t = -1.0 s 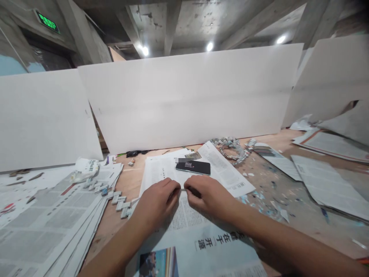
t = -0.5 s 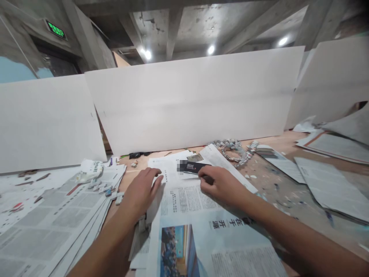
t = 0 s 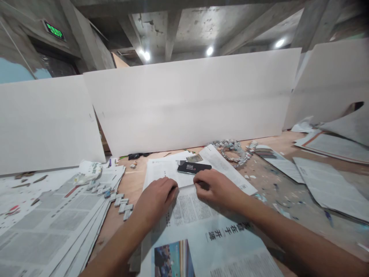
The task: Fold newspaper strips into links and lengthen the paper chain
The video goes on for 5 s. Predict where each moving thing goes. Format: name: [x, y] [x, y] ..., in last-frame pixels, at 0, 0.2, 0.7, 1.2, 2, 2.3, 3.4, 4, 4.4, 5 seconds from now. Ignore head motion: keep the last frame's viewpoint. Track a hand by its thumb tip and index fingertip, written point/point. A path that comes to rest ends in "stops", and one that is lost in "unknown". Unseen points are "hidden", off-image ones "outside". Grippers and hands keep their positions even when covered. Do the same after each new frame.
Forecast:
newspaper sheet with blue panel and photo: [205, 242] [192, 235] [199, 244] [210, 239] [198, 235] [191, 244] [176, 244] stops
left hand: [176, 190]/[176, 192] [165, 183]/[166, 187] [175, 191]/[177, 194] [159, 186]/[160, 189] [154, 183]/[155, 190] [180, 198]/[183, 194] [169, 201]/[171, 207] stops
right hand: [198, 186]/[196, 189] [212, 177]/[212, 180] [187, 194]/[185, 197] [199, 184]/[197, 188] [204, 179]/[203, 183] [192, 191]/[192, 195] [208, 182]/[210, 187] [212, 191]/[206, 193] [216, 203]/[208, 207] [215, 205]/[207, 208]

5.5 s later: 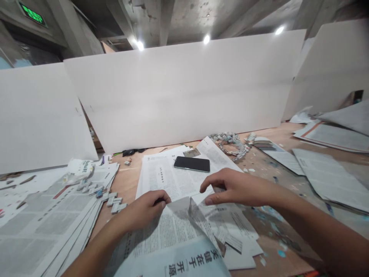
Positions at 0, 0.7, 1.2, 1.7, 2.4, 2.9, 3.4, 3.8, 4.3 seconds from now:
newspaper sheet with blue panel and photo: [170, 250] [171, 247] [172, 254] [174, 253] [175, 254] [181, 251] stops
left hand: [166, 203]/[170, 208] [163, 203]/[168, 206] [185, 199]/[188, 207] [187, 200]/[187, 209] [184, 197]/[184, 209] [186, 198]/[189, 202] [188, 198]/[189, 201] [189, 199]/[191, 200] [189, 200]/[189, 206]
right hand: [205, 204]/[202, 196] [194, 202]/[199, 205] [193, 209]/[198, 206] [189, 205]/[195, 199] [185, 206]/[192, 198] [199, 194]/[194, 197] [199, 197]/[195, 199] [197, 198]/[195, 201] [198, 198]/[195, 202]

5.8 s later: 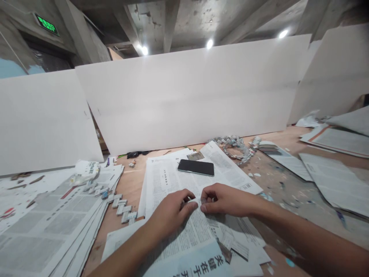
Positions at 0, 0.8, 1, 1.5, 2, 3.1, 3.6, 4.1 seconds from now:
newspaper sheet with blue panel and photo: [184, 252] [182, 268] outside [293, 263] [275, 257] [248, 232] [244, 230] [249, 229]
left hand: [196, 203]/[197, 202] [186, 195]/[187, 204] [185, 198]/[185, 207] [198, 205]/[185, 210] [184, 198]/[179, 207] [176, 188]/[175, 189] [175, 190]/[176, 189] [177, 191]/[180, 194]
right hand: [202, 209]/[207, 208] [201, 227]/[206, 219] [211, 260]/[230, 255] [215, 199]/[221, 197] [193, 208]/[199, 213] [189, 194]/[198, 200] [188, 192]/[198, 199] [189, 191]/[198, 199]

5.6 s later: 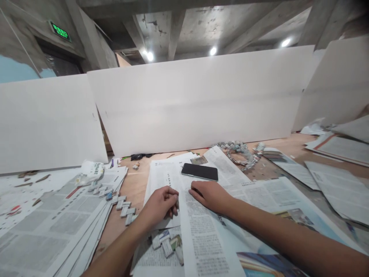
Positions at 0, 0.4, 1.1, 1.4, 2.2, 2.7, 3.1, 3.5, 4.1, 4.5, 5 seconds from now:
newspaper sheet with blue panel and photo: [254, 235] [252, 235] [254, 237] [253, 241] [273, 261] [278, 265] [278, 263] [280, 265] [276, 259] [274, 261] [266, 258]
torn newspaper strip: hidden [175, 208] [177, 220] [176, 219] [179, 245] [183, 256] [181, 262] [179, 274] outside [167, 253] [163, 222]
left hand: [181, 194]/[179, 197] [178, 198]/[175, 199] [185, 202]/[179, 204] [181, 202]/[177, 203] [181, 221]/[180, 220] [184, 232]/[182, 230] [183, 243]/[181, 245] [178, 248]/[178, 250] [166, 249]/[166, 249] [154, 228]/[155, 220] [154, 206]/[155, 201]

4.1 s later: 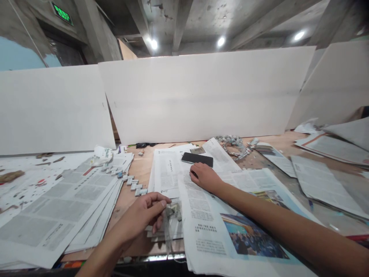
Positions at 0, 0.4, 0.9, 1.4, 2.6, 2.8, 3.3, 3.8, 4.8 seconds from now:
newspaper sheet with blue panel and photo: [248, 218] [246, 219] [240, 215] [243, 214] [246, 216] [247, 218] [246, 220] [245, 220] [244, 214]
torn newspaper strip: [168, 229] [169, 210] [166, 192] [170, 186] [174, 202] [177, 228] [178, 241] [164, 205] [164, 165]
left hand: [170, 201]/[170, 204] [161, 191]/[160, 189] [160, 178]/[161, 176] [162, 175]/[159, 173] [178, 197]/[175, 187] [177, 212]/[181, 207] [177, 226]/[181, 220] [159, 189]/[161, 183] [180, 201]/[183, 204]
right hand: [192, 173]/[193, 176] [191, 173]/[193, 176] [192, 172]/[194, 176] [193, 172]/[194, 177] [186, 180]/[183, 173] stops

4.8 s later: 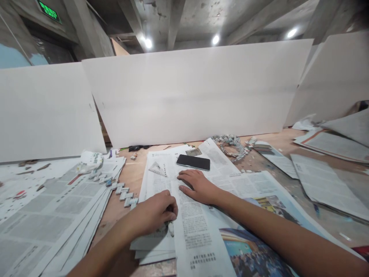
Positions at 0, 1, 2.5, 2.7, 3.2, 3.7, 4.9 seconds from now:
newspaper sheet with blue panel and photo: [245, 227] [247, 233] [249, 236] stops
left hand: [172, 216]/[175, 218] [139, 271]/[148, 267] outside outside outside outside outside

